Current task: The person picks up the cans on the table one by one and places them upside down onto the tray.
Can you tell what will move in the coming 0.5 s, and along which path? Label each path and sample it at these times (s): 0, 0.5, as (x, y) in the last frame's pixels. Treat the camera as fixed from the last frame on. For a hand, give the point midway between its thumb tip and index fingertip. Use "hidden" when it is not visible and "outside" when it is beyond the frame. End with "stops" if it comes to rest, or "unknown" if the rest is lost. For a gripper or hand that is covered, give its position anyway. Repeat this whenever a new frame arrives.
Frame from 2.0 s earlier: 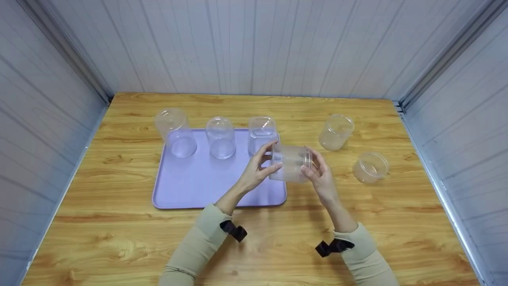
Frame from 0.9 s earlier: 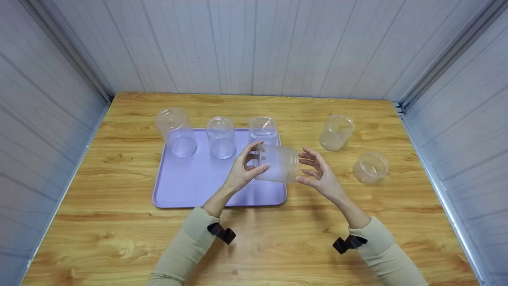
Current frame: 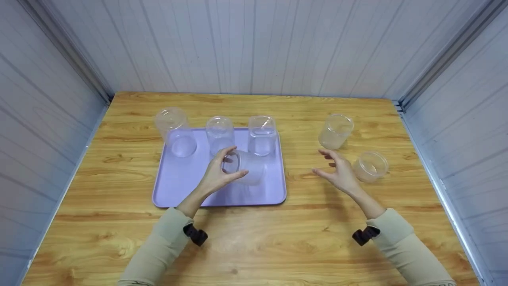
medium clear plastic can: (245, 168) (228, 170)
left hand: (239, 158) (224, 160)
right hand: (313, 159) (330, 162)

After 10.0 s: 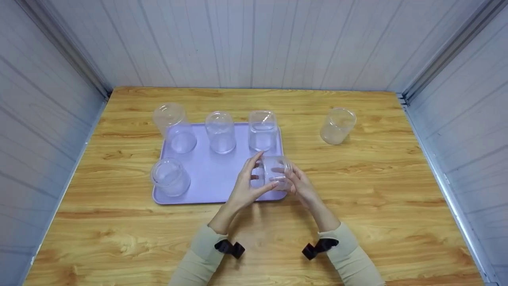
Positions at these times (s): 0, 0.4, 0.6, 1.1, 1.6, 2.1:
short clear plastic can: (275, 172) (269, 170) (261, 170) (248, 171) (238, 171) (230, 171)
left hand: (266, 165) (262, 162) (258, 161) (247, 162) (240, 162) (235, 163)
right hand: (280, 163) (283, 159) (284, 157) (298, 143) (308, 129) (315, 120)

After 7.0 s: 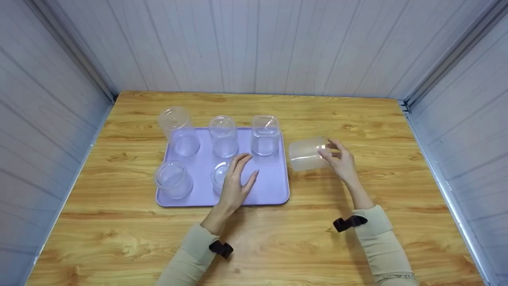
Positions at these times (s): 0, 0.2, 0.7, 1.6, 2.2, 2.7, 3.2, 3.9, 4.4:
tall clear plastic can: (309, 154) (306, 157) (301, 161) (288, 168) (282, 169) (277, 172) (271, 172) stops
left hand: (253, 162) (256, 160) (264, 161) (274, 162) (274, 161) (276, 166) stops
right hand: (322, 143) (319, 146) (313, 151) (300, 158) (300, 160) (296, 164) (298, 168) (309, 168) (315, 164)

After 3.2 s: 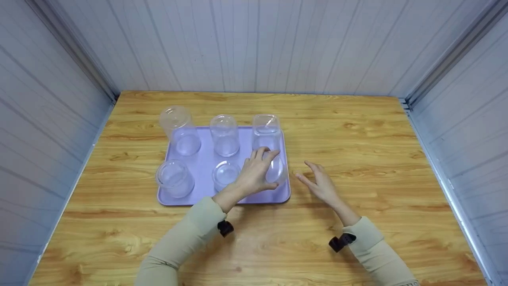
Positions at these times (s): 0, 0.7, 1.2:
right hand: (298, 166) (310, 167) (315, 162)

